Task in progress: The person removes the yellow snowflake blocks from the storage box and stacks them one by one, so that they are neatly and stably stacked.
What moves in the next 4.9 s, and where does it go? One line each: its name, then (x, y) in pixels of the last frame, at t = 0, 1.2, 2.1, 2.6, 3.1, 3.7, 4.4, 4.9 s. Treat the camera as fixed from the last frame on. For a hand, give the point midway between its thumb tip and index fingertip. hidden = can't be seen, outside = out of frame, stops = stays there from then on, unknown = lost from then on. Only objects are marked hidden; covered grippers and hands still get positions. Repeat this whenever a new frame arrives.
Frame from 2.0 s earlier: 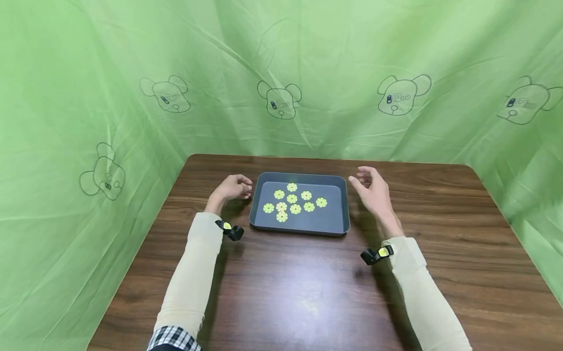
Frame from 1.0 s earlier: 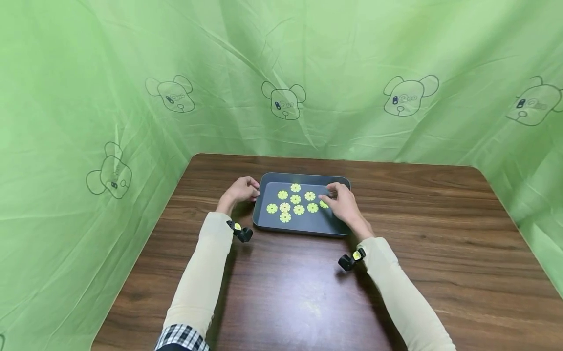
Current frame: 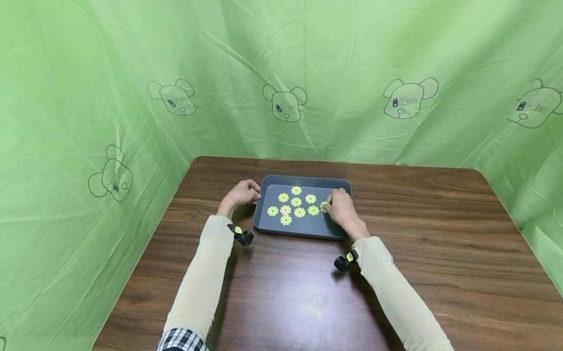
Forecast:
yellow snowflake block: (325, 207) (362, 196) (379, 211) stops
right hand: (325, 205) (368, 193) (387, 211) (386, 205) (362, 194) (330, 197) (314, 210) (316, 211)

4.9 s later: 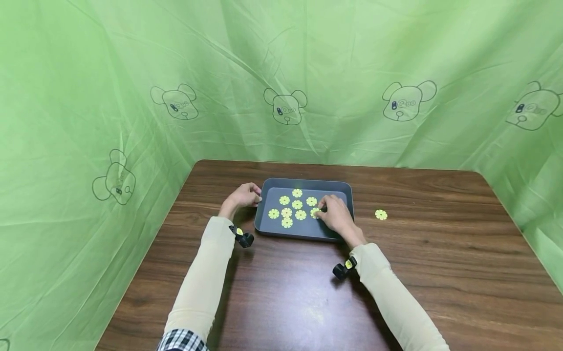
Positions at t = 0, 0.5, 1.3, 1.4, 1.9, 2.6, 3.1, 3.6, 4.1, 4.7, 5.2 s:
yellow snowflake block: (315, 213) (316, 207) (344, 200) (349, 199) (369, 201) (382, 210) (381, 213) stops
right hand: (317, 212) (319, 206) (351, 199) (356, 198) (376, 200) (390, 210) (390, 212) (391, 214) (386, 202) (355, 196) (328, 199)

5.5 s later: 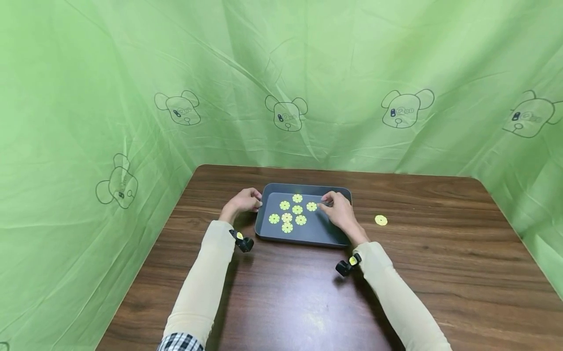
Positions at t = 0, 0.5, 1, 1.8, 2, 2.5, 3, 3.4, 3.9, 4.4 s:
yellow snowflake block: (311, 207) (312, 207) (312, 206) (314, 201) (318, 199) (336, 195) (354, 198) (367, 204) (377, 211) (382, 219)
right hand: (320, 204) (313, 204) (313, 209) (318, 200) (322, 197) (341, 193) (360, 196) (373, 202) (385, 210) (390, 218)

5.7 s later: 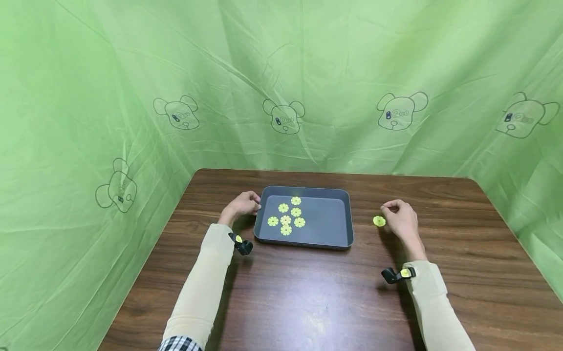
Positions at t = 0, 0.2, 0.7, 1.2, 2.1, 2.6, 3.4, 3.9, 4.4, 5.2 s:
yellow snowflake block: (299, 222) (299, 222) (299, 222) (299, 222) (299, 222) (299, 223) (300, 222) (303, 221) (313, 213) (349, 208)
right hand: (386, 208) (378, 203) (356, 199) (336, 202) (309, 213) (300, 220) (302, 223) (305, 220) (316, 211) (354, 206)

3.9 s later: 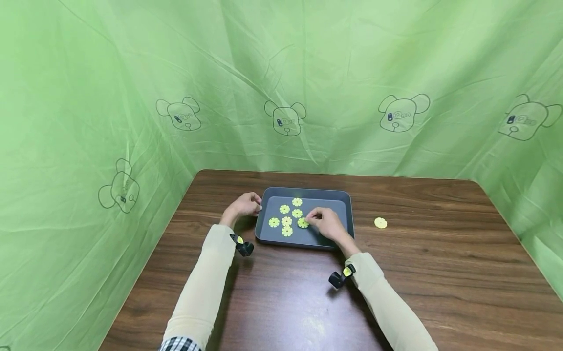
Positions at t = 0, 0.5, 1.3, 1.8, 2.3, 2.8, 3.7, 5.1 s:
yellow snowflake block: (304, 222) (314, 214) (350, 209) (371, 214) (382, 220) stops
right hand: (306, 221) (317, 212) (355, 208) (378, 213) (390, 220) (390, 221) (391, 219) (344, 203)

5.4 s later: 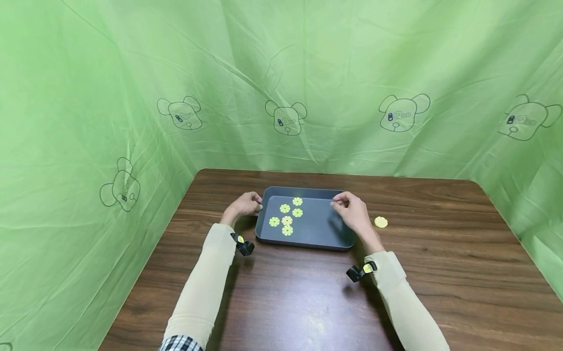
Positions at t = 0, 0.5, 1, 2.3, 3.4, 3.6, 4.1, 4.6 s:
yellow snowflake block: (297, 213) (297, 213) (297, 213) (302, 213) (326, 203) (334, 203) (353, 205) (375, 212)
right hand: (333, 202) (316, 203) (303, 208) (305, 212) (331, 201) (339, 201) (360, 204) (382, 211)

